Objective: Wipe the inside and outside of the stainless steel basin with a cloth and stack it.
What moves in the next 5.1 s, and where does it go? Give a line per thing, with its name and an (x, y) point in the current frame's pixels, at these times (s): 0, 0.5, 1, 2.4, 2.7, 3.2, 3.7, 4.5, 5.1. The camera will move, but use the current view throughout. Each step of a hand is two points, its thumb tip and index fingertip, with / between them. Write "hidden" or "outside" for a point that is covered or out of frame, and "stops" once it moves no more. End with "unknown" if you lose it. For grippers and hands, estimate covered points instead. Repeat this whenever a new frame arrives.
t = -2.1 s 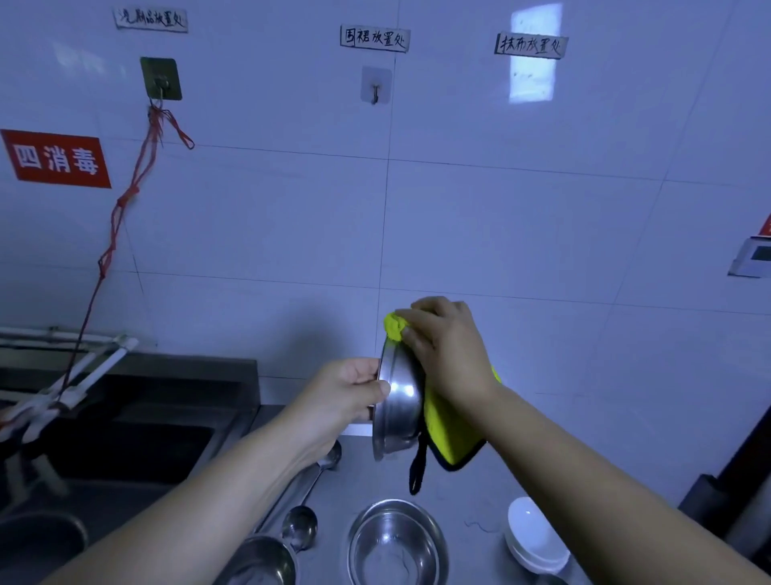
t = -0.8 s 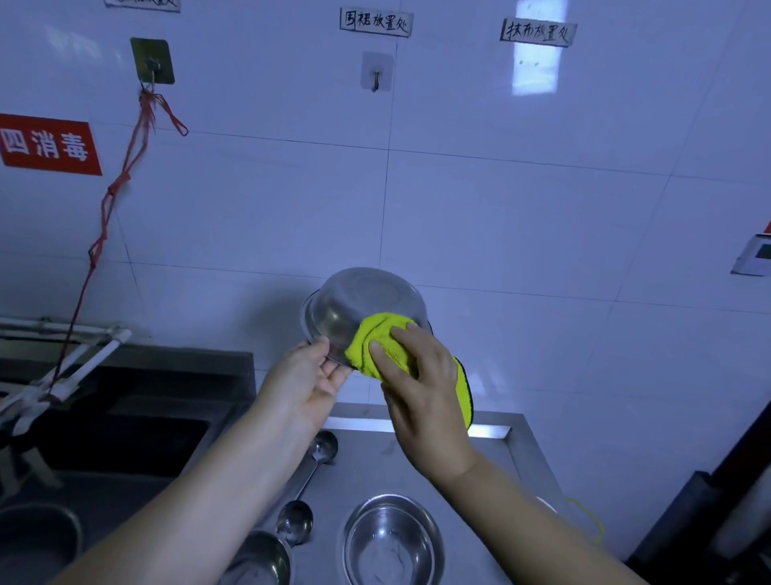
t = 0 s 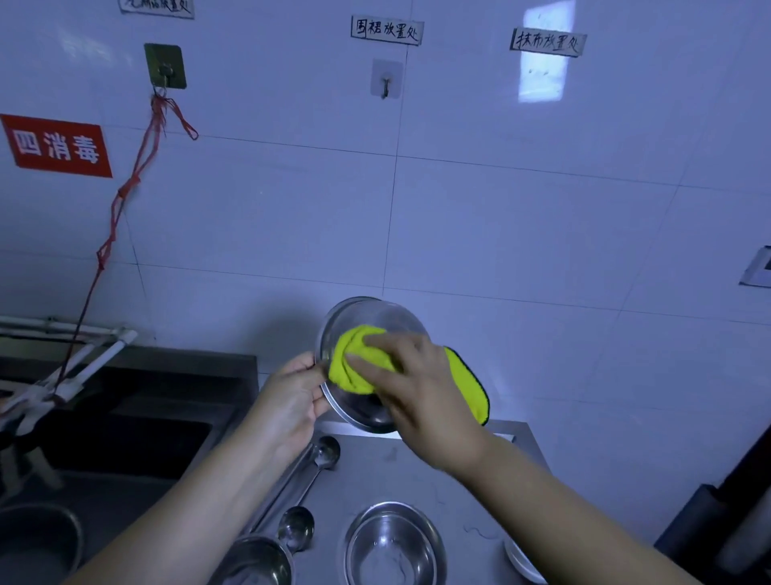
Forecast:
yellow cloth with black trim: (385, 365) (457, 419) (450, 406) (412, 417) (409, 422) (405, 426) (387, 447) (547, 457) (567, 483)
stainless steel basin: (373, 359) (383, 395) (365, 389) (408, 376) (408, 383) (405, 400) (394, 428) (469, 445) (484, 455)
left hand: (337, 365)/(350, 356) (351, 377)/(368, 384) (319, 417)/(342, 403) (359, 380)/(364, 400) (368, 394)/(355, 421) (342, 386)/(339, 402) (346, 411)/(350, 422) (454, 449)/(460, 455) (469, 492)/(476, 478)
right hand: (382, 380)/(349, 353) (423, 342)/(392, 318) (446, 331)/(445, 313) (426, 429)/(419, 416) (417, 438)/(413, 422) (419, 431)/(413, 424) (389, 459)/(389, 444) (544, 466)/(545, 443) (564, 500)/(565, 472)

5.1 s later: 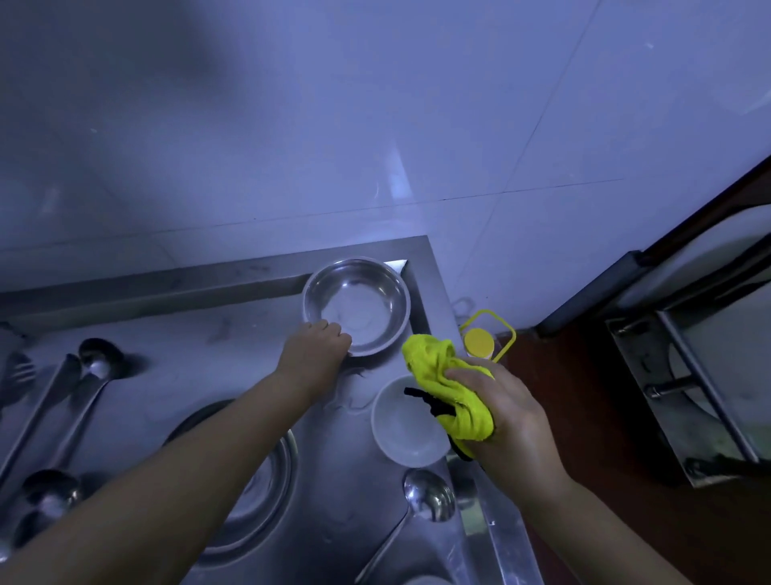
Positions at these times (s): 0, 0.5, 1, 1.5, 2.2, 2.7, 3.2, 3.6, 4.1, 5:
yellow cloth with black trim: (448, 388) (244, 449) outside outside outside hidden hidden hidden hidden hidden
left hand: (320, 379)/(326, 364) (205, 384)/(206, 376) outside outside outside unknown
right hand: (440, 415)/(447, 372) (277, 508)/(220, 441) outside outside outside unknown

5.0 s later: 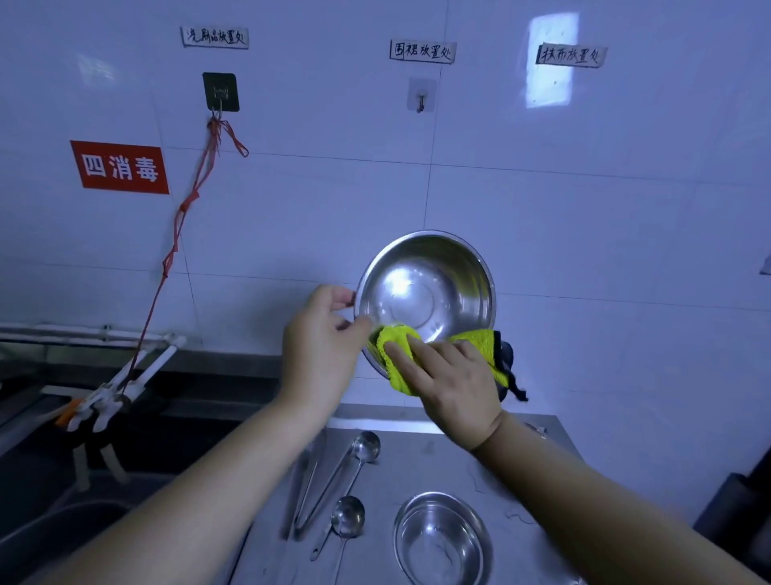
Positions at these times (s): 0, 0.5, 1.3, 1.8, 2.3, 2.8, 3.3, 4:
yellow cloth with black trim: (440, 352) (442, 363) (425, 380) (429, 382) (432, 392) (439, 383) (435, 393) (467, 390)
stainless steel basin: (425, 303) (417, 321) (420, 324) (422, 329) (428, 339) (409, 337) (390, 369) (368, 397)
left hand: (366, 319)/(361, 303) (356, 309)/(368, 299) (362, 361)/(375, 344) (372, 362)/(382, 351) (372, 375)/(383, 352) (355, 349)/(364, 326) (340, 364)/(358, 334) (334, 390)/(336, 402)
right hand: (425, 355)/(393, 336) (424, 369)/(395, 356) (409, 393)/(378, 353) (413, 391)/(385, 361) (422, 408)/(390, 376) (420, 394)/(391, 377) (419, 406)/(395, 405) (462, 379)/(448, 336)

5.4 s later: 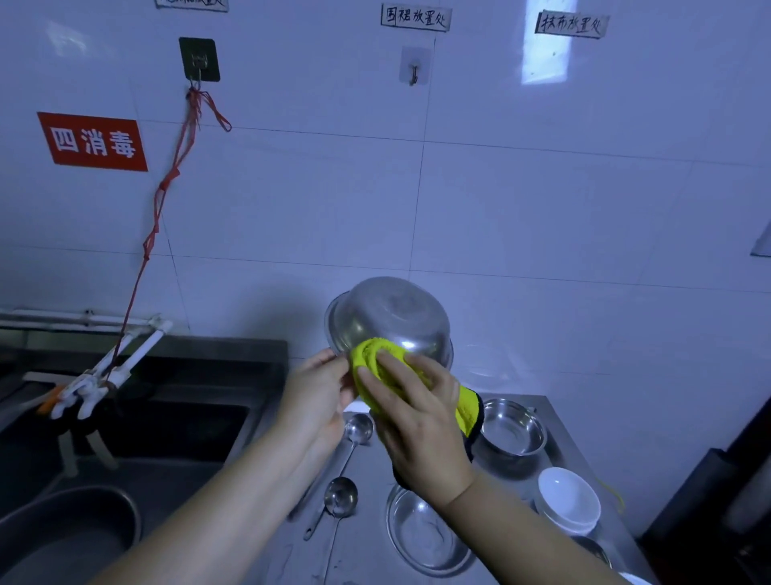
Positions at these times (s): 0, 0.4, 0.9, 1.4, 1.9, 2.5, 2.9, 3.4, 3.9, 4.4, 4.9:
yellow cloth with black trim: (404, 380) (424, 365) (425, 389) (441, 367) (388, 390) (384, 382) (427, 396) (398, 421) (418, 403) (427, 415) (403, 440)
stainless steel basin: (389, 328) (372, 339) (362, 342) (374, 370) (353, 374) (353, 376) (336, 375) (338, 361) (377, 374) (392, 381) (372, 395)
left hand: (360, 356)/(365, 351) (334, 363)/(340, 361) (315, 364)/(327, 357) (335, 364)/(341, 374) (311, 358)/(320, 359) (311, 361)/(324, 364) (295, 402)/(321, 390) (344, 403)/(354, 417) (310, 382)/(313, 394) (329, 392)/(334, 406) (344, 423)/(339, 420)
right hand: (377, 394)/(363, 364) (431, 359)/(427, 315) (436, 359)/(437, 311) (426, 328)/(396, 300) (396, 423)/(341, 388) (381, 406)/(332, 373) (418, 366)/(411, 328) (385, 453)/(348, 386) (424, 408)/(405, 406) (432, 425)/(410, 420) (392, 452)/(380, 431)

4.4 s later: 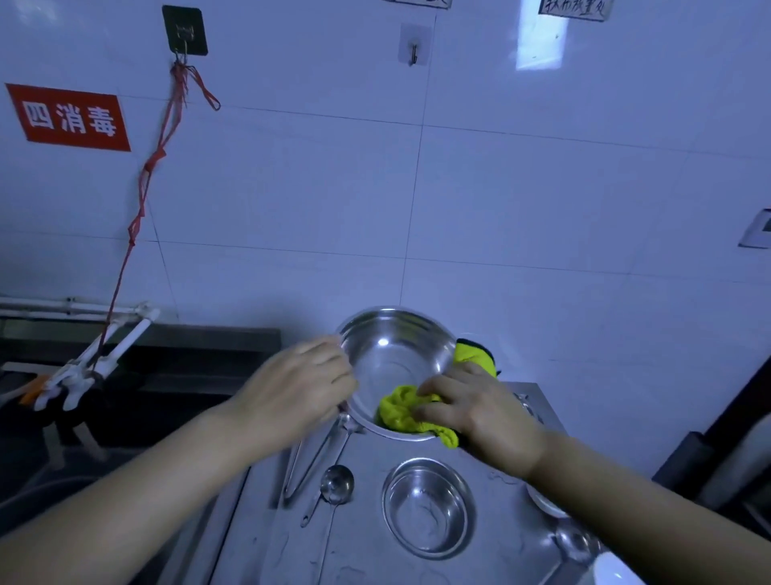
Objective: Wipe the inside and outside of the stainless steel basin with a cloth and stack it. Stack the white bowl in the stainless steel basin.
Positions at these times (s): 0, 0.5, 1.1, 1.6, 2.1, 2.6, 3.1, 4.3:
yellow cloth with black trim: (428, 404) (404, 429) (395, 476) outside outside stops
stainless steel basin: (395, 372) (376, 386) (342, 443) (309, 483) (431, 434) (514, 396) (510, 406) (510, 418)
short stack of white bowls: (546, 502) (546, 502) (546, 502) (546, 502) (546, 502) (546, 502) (546, 502) (539, 434)
left hand: (332, 384)/(337, 397) (347, 414)/(342, 411) (302, 468)/(301, 475) (298, 507)/(286, 523) (425, 447)/(415, 459) (494, 421)/(509, 417) (496, 447)/(508, 434) (544, 442)/(529, 409)
right hand: (436, 416)/(414, 411) (395, 442)/(383, 422) (386, 482)/(376, 456) outside (504, 506)/(505, 490) (619, 500)/(611, 488) (637, 504)/(625, 504) (568, 433)/(568, 438)

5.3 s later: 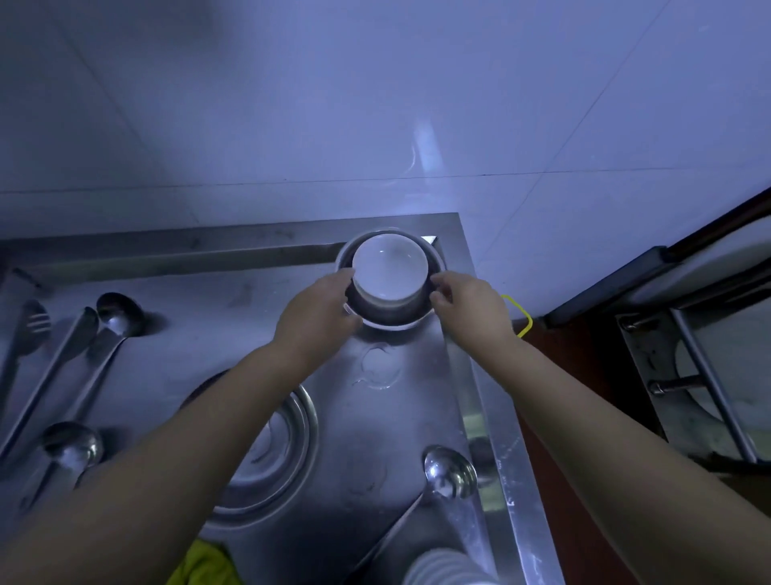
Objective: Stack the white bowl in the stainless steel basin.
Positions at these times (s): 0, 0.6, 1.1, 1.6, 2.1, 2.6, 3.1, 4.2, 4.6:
short stack of white bowls: (390, 271) (386, 303) stops
short stack of white bowls: outside outside outside (454, 431) (399, 254) (393, 253) stops
short stack of white bowls: (441, 566) (441, 566) (441, 566) (441, 566) (441, 566) (441, 566) (441, 566) (457, 569) (453, 400)
left hand: (356, 314)/(360, 277) outside outside (409, 483)/(408, 405) (372, 285)/(369, 242) (369, 286)/(364, 242) (334, 457)/(361, 414) outside/(429, 579) (436, 485)/(430, 401)
right hand: (442, 293)/(434, 289) outside outside (497, 467)/(496, 475) (430, 255)/(427, 265) (429, 242)/(426, 265) (514, 458)/(513, 460) outside (506, 444)/(499, 455)

